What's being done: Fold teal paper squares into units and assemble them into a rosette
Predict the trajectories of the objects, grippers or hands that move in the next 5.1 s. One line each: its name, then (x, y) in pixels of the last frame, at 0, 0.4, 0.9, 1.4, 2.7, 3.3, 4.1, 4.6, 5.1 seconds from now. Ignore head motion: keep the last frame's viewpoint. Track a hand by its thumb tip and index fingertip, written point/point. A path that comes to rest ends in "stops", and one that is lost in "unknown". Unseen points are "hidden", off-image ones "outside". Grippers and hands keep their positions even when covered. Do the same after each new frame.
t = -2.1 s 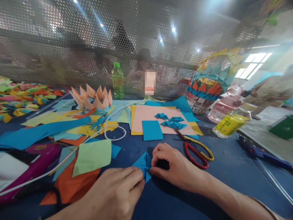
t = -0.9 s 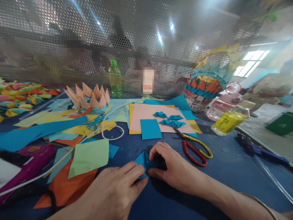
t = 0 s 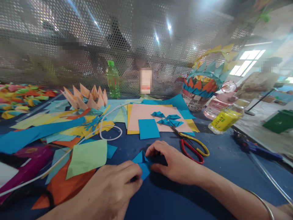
left hand: (128, 181)/(141, 190) (125, 184)/(140, 193) (124, 184)/(140, 193) (124, 184)/(141, 191) (122, 185)/(138, 188) (123, 180)/(140, 181) (138, 181)/(146, 167) (131, 154)/(133, 160) (131, 154)/(118, 174)
right hand: (154, 168)/(148, 158) (150, 169)/(143, 165) (148, 172)/(146, 168) (152, 171)/(146, 172) (150, 171)/(147, 173) (150, 168)/(148, 172) (151, 166)/(149, 172) (155, 150)/(150, 152) (155, 152)/(150, 155)

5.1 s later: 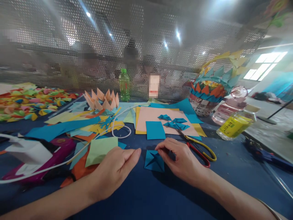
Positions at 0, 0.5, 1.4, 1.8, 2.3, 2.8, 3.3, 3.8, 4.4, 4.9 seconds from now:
left hand: (140, 150)/(128, 166) (147, 175)/(155, 158) (148, 172)/(153, 157) (148, 173)/(152, 159) (151, 173)/(148, 174) (149, 172)/(151, 172) (151, 175)/(151, 171) (151, 173)/(153, 170) (148, 175)/(153, 171) (150, 174)/(152, 173)
right hand: (161, 151)/(156, 152) (166, 152)/(154, 158) (169, 155)/(157, 158) (155, 159)/(156, 158) (159, 163)/(154, 166) (156, 165)/(154, 167) (156, 164)/(152, 165) (158, 163)/(154, 169) (159, 164)/(155, 171) (166, 170)/(157, 174)

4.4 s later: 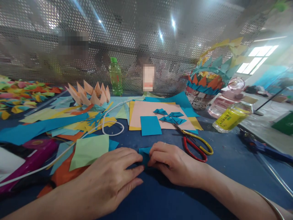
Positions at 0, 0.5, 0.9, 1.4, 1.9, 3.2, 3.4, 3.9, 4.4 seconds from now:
left hand: (142, 177)/(147, 171) (143, 175)/(146, 173) (144, 179)/(144, 176) (145, 176)/(144, 176) (145, 178)/(152, 168) (147, 177)/(150, 168) stops
right hand: (154, 162)/(150, 170) (162, 169)/(152, 174) (157, 168)/(152, 173) (164, 159)/(145, 159) (159, 160)/(152, 162) (163, 160)/(153, 166) (164, 161)/(153, 169) (161, 164)/(155, 170) (162, 160)/(152, 167)

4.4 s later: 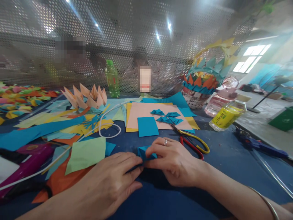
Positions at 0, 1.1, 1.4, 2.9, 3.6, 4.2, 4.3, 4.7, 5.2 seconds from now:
left hand: (143, 179)/(144, 169) (142, 176)/(145, 170) (142, 177)/(146, 171) (143, 179)/(145, 170) (148, 183)/(146, 169) (149, 186)/(145, 171) (147, 184)/(145, 172) (147, 184)/(147, 171) (145, 186)/(147, 168)
right hand: (159, 161)/(148, 168) (155, 161)/(147, 164) (156, 160)/(151, 168) (157, 163)/(153, 171) (160, 163)/(153, 171) (162, 156)/(149, 163) (163, 152)/(145, 155) (159, 155)/(155, 157) (156, 161)/(150, 164)

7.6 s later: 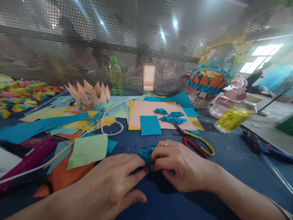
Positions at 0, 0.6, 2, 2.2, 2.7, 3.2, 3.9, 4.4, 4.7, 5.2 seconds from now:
small teal origami paper: (146, 156) (148, 159) (151, 162) (152, 166) (147, 159) (144, 165) (142, 160) (141, 159) stops
left hand: (149, 193)/(148, 175) (151, 196)/(145, 175) (136, 161)/(145, 154) (138, 162)/(144, 153) (137, 160)/(137, 161) (132, 160)/(138, 168) (138, 163)/(132, 170) (137, 159)/(138, 157) (136, 160)/(141, 156) (141, 162)/(146, 151)
right hand: (161, 167)/(155, 174) (163, 167)/(159, 174) (155, 153)/(155, 150) (156, 155)/(156, 154) (156, 155)/(153, 151) (157, 162)/(148, 166) (146, 164)/(147, 161) (145, 163)/(145, 154) (146, 164)/(150, 161) (148, 160)/(151, 162)

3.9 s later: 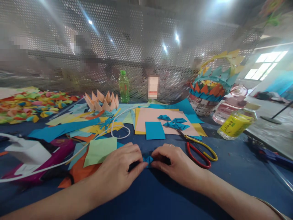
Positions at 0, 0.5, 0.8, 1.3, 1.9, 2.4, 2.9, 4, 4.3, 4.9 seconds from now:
small teal origami paper: (148, 161) (147, 160) (148, 160) (146, 158) (148, 156) (148, 159) (148, 158) (149, 156) (150, 151) (149, 155)
left hand: (145, 164)/(139, 169) (144, 160)/(145, 158) (143, 160)/(147, 157) (147, 162)/(151, 153) (142, 158)/(148, 157) (142, 160)/(150, 160) (143, 158)/(144, 167) (142, 157)/(135, 167) (138, 152)/(137, 163) (146, 156)/(142, 159)
right hand: (152, 165)/(153, 162) (151, 164)/(151, 156) (152, 165)/(156, 162) (154, 160)/(156, 161) (153, 156)/(151, 157) (153, 157)/(153, 160) (151, 166)/(153, 163) (154, 159)/(157, 161) (155, 154)/(160, 158) (153, 160)/(156, 163)

